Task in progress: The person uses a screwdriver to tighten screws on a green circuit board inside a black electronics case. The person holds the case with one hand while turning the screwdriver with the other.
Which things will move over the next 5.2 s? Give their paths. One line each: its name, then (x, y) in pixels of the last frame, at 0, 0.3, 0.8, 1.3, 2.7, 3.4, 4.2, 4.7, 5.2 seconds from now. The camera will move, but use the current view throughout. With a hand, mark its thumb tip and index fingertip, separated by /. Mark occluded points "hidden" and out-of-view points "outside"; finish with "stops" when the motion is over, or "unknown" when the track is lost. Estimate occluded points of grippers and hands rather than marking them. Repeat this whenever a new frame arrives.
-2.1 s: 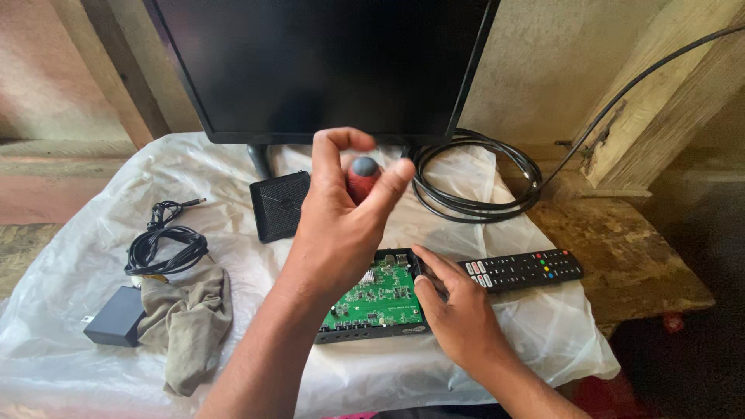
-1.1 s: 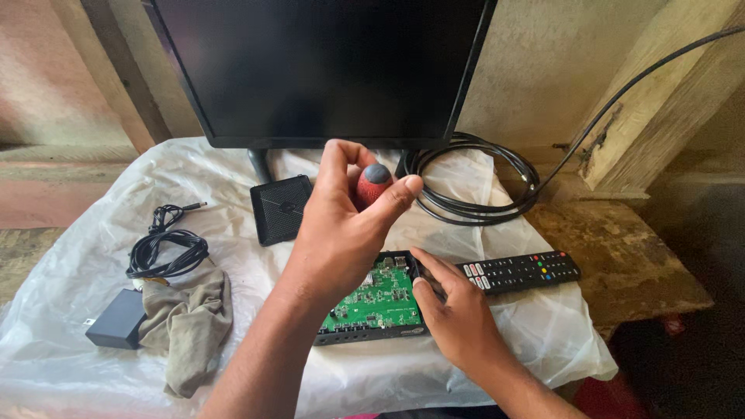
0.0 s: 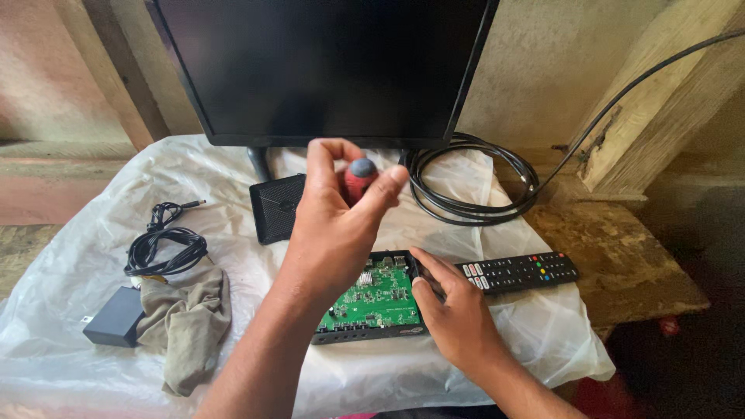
red and gray handled screwdriver: (359, 186) (368, 178) (373, 183) (381, 187) (362, 189) (392, 161) (439, 197) (433, 201) (429, 202)
left hand: (401, 168)/(368, 158) (374, 156)/(386, 143) (381, 156)/(385, 134) (382, 156)/(393, 137) (403, 173)/(358, 169) (426, 153)/(407, 145) (448, 167)/(464, 156) (437, 162)/(442, 145) (429, 170)/(430, 154)

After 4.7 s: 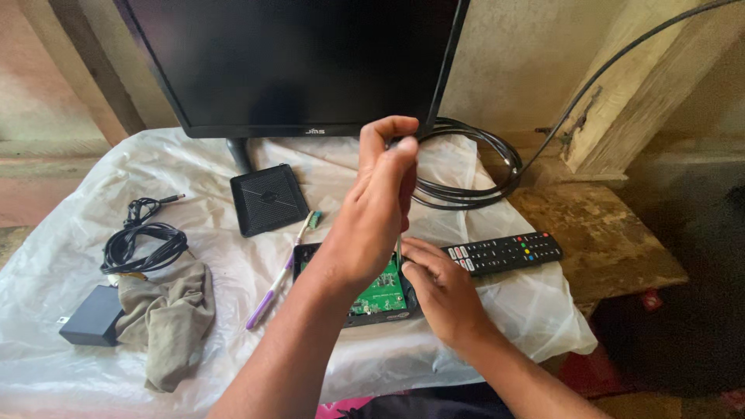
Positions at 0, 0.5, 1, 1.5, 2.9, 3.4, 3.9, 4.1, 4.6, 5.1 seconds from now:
red and gray handled screwdriver: (407, 186) (405, 188) (410, 188) (408, 184) (399, 177) (402, 178) (404, 173) (388, 172) (386, 174) (376, 177)
left hand: (409, 146)/(415, 129) (403, 155)/(405, 140) (411, 148)/(414, 132) (414, 154)/(414, 139) (445, 168)/(410, 151) (440, 166)/(406, 155) (441, 165)/(417, 148) (421, 152)/(391, 141) (418, 157)/(392, 144) (416, 147)/(390, 150)

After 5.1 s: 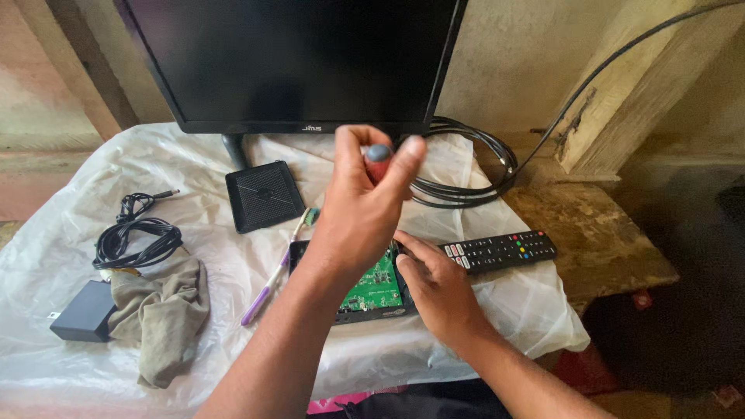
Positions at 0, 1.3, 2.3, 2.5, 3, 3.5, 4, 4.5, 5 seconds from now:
red and gray handled screwdriver: (377, 171) (387, 170) (405, 155) (387, 164) (390, 163) (395, 161) (393, 163) (395, 163) (400, 163)
left hand: (419, 140)/(391, 143) (436, 164)/(394, 162) (434, 150)/(426, 124) (432, 142)/(390, 136) (429, 149)/(396, 146) (431, 149)/(401, 143) (430, 154)/(398, 148) (430, 156)/(392, 149) (440, 154)/(407, 152)

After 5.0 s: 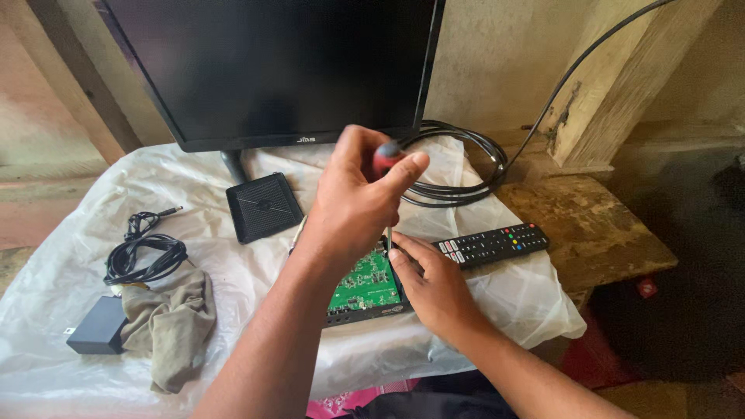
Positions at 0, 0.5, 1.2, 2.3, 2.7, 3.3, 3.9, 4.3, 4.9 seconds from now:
red and gray handled screwdriver: (387, 168) (390, 162) (378, 173) (380, 173) (381, 183) (378, 186) (383, 186) (387, 184) (389, 182)
left hand: (422, 157)/(393, 157) (414, 149)/(408, 152) (417, 162)/(377, 164) (394, 144)/(397, 148) (381, 142)/(383, 129) (375, 150)/(379, 131) (376, 143)/(388, 138) (381, 142)/(381, 142) (378, 140)/(385, 135)

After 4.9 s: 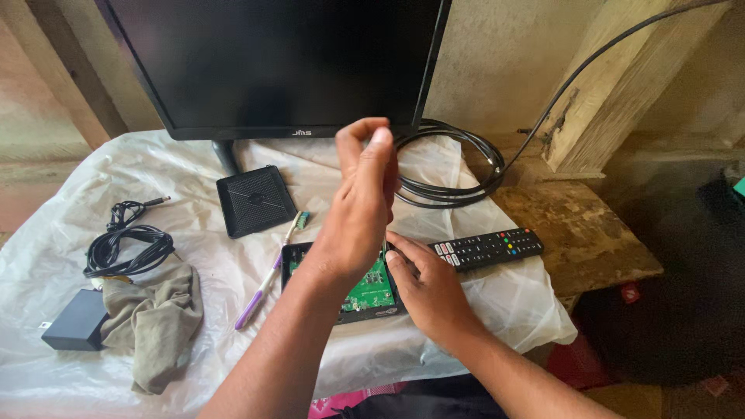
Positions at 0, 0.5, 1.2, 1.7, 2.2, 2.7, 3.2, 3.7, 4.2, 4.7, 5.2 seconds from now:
left hand: (382, 138)/(388, 132) (389, 142)/(379, 139) (393, 140)/(402, 133) (398, 154)/(400, 135) (391, 143)/(401, 134) (399, 146)/(405, 129) (391, 134)/(403, 126) (384, 136)/(393, 124) (379, 137)/(384, 123) (382, 138)/(386, 123) (393, 144)/(389, 138)

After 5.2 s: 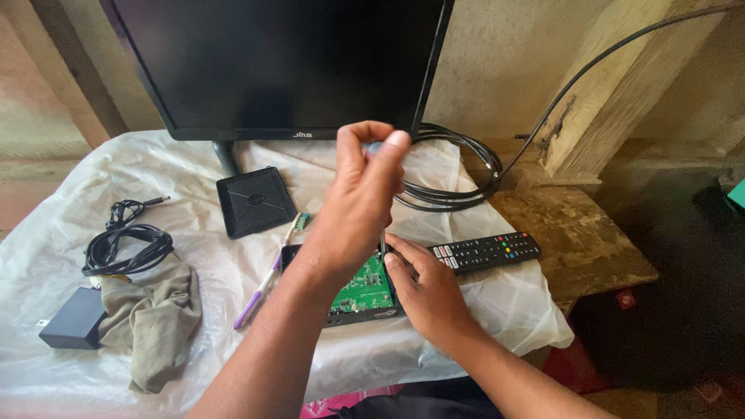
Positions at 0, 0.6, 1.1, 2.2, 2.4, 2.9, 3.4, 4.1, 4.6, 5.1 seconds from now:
red and gray handled screwdriver: (384, 180) (391, 184) (389, 182) (366, 148) (365, 149) (385, 148) (392, 146) stops
left hand: (396, 147)/(391, 142) (398, 154)/(400, 134) (397, 152)/(393, 134) (398, 126)/(369, 125) (400, 129)/(372, 126) (405, 136)/(397, 122) (416, 136)/(405, 125) (420, 146)/(418, 129) (424, 151)/(417, 135) (412, 144)/(414, 131)

